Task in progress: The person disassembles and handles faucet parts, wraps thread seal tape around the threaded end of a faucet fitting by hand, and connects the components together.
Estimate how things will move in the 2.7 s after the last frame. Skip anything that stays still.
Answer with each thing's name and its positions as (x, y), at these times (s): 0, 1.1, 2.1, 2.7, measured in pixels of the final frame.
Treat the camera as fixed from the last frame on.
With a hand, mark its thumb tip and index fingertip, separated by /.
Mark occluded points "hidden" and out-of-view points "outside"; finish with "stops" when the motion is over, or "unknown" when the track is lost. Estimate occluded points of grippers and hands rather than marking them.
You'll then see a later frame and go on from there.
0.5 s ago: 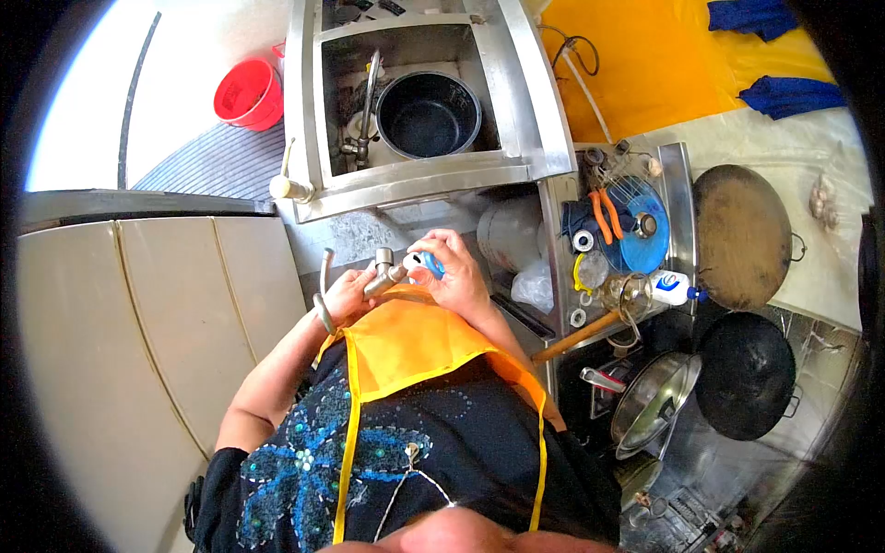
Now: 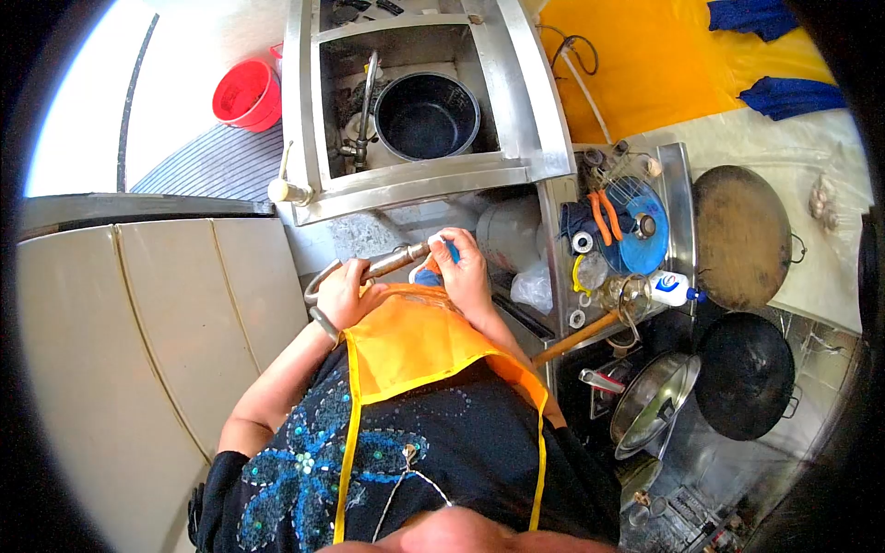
metal faucet with long curved spout: (380, 267) (377, 262) (388, 269) (392, 241)
left hand: (381, 284)/(368, 269) (359, 265)/(354, 285) (377, 273)/(385, 276) (395, 294)/(392, 297)
right hand: (431, 247)/(438, 241) (422, 262)/(433, 232) (437, 238)/(440, 238) (456, 225)/(448, 230)

